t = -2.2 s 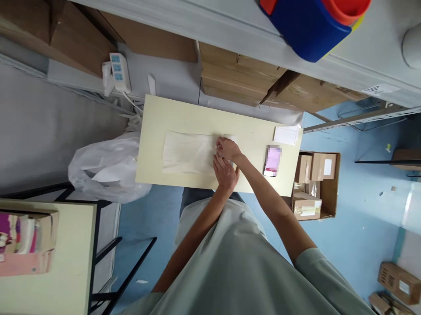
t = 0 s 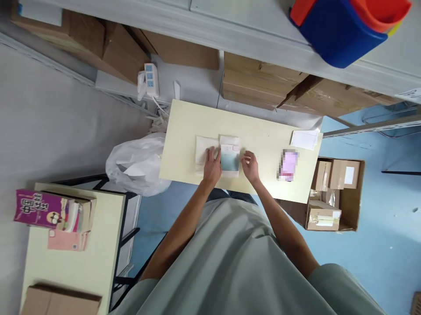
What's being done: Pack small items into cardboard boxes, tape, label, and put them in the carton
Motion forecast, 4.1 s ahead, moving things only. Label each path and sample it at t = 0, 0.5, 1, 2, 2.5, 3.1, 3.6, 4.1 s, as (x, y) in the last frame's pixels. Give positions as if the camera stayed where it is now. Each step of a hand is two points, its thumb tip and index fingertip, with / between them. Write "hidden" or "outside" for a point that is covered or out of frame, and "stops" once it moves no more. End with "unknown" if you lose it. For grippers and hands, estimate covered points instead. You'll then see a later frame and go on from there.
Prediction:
white translucent wrapping sheet: (216, 155) (240, 157) (234, 156) (230, 160) (191, 132) (179, 126) (183, 131) (183, 131)
small teal and white packet: (230, 156) (251, 158) hidden hidden hidden hidden hidden hidden
left hand: (218, 161)/(222, 149) (243, 167)/(244, 153) (225, 169)/(222, 153) (221, 170)/(222, 161) (182, 142)/(184, 133) (168, 136)/(171, 129) (108, 213)/(115, 210) (106, 314)/(105, 302)
right hand: (242, 156)/(243, 150) (261, 163)/(261, 160) (230, 170)/(226, 165) (238, 169)/(236, 164) (199, 143)/(199, 139) (191, 138)/(190, 133) (167, 194)/(168, 193) (136, 280)/(143, 269)

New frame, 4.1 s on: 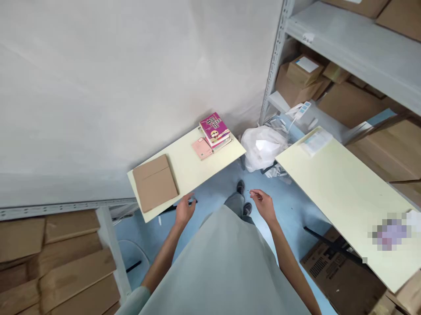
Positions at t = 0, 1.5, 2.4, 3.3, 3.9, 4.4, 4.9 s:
small brown cardboard box: (155, 182) (158, 181) (121, 181) (228, 189) (305, 206) (354, 189) (353, 180)
left hand: (194, 200)/(195, 194) (150, 206)/(145, 199) (114, 205)/(115, 190) (207, 194)/(207, 184) (301, 185)/(293, 181) (343, 158)/(337, 160) (349, 157)/(342, 153)
right hand: (252, 192)/(249, 192) (168, 193)/(174, 192) (124, 187)/(135, 184) (262, 211)/(261, 200) (343, 241)/(341, 237) (406, 221)/(389, 216) (399, 203)/(385, 204)

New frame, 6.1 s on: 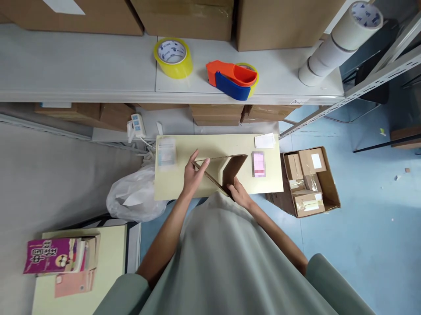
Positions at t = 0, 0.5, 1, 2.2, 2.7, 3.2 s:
small brown cardboard box: (222, 171) (217, 166) (215, 167) (223, 162) (220, 160) (217, 174)
left hand: (208, 159)/(201, 150) (191, 165)/(190, 159) (196, 166)/(194, 166) (199, 167)/(202, 166) (196, 167)/(198, 165) (178, 158)/(190, 157)
right hand: (229, 185)/(224, 176) (239, 168)/(240, 159) (238, 167)/(236, 160) (245, 159)/(247, 151) (242, 161)/(246, 151) (244, 165)/(245, 162)

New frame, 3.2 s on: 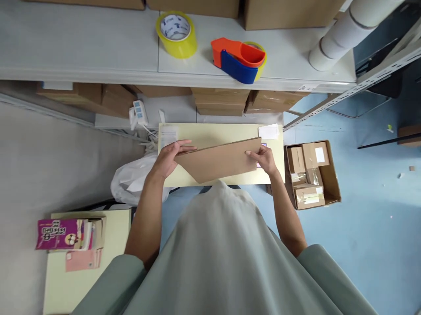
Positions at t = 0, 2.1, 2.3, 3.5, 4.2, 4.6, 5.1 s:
left hand: (180, 142)/(192, 143) (201, 151)/(192, 129) (203, 155)/(191, 131) (201, 160)/(202, 143) (199, 154)/(199, 142) (200, 158)/(199, 146) (199, 151)/(197, 144)

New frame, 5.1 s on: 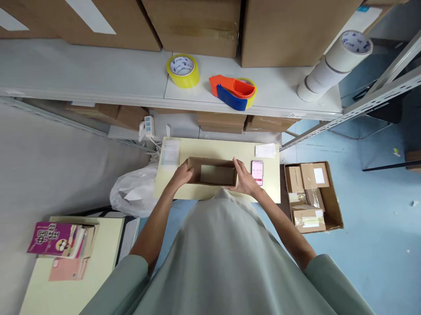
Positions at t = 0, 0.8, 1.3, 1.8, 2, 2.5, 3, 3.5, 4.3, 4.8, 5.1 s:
left hand: (195, 166)/(195, 159) (186, 170)/(188, 168) (199, 168)/(195, 169) unknown
right hand: (223, 189)/(234, 155) (235, 172)/(233, 176) (223, 171)/(229, 169) (225, 174)/(230, 178) (226, 173)/(230, 179) (226, 173)/(229, 180) (226, 176)/(234, 169) (219, 187)/(224, 154) (229, 177)/(224, 174) (224, 175)/(223, 174) (213, 173)/(213, 174)

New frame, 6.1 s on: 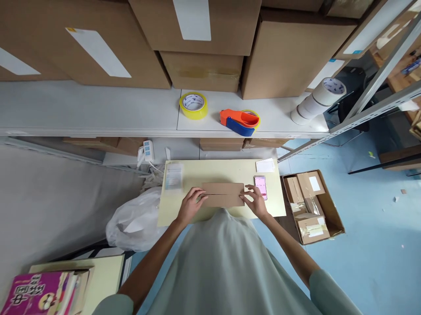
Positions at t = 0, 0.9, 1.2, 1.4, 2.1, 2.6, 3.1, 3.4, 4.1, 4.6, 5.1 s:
orange and blue tape dispenser: (240, 122) (240, 122) (240, 122) (240, 122) (240, 122) (240, 122) (238, 120) (233, 125) (209, 183) (200, 192) (191, 202)
left hand: (206, 196)/(206, 193) (223, 207)/(223, 187) (223, 207)/(222, 187) (223, 208)/(222, 187) (221, 205)/(223, 187) (223, 207)/(222, 185) (211, 158)/(219, 145) (195, 160)/(198, 141) (170, 191)/(174, 185) (161, 200)/(166, 197) (165, 198)/(176, 197)
right hand: (242, 195)/(241, 194) (225, 202)/(222, 190) (222, 205)/(222, 187) (222, 206)/(222, 187) (224, 206)/(222, 187) (223, 207)/(225, 182) (232, 127)/(242, 116) (229, 135)/(238, 125) (203, 196)/(209, 183) (195, 205)/(200, 192) (197, 213)/(200, 192)

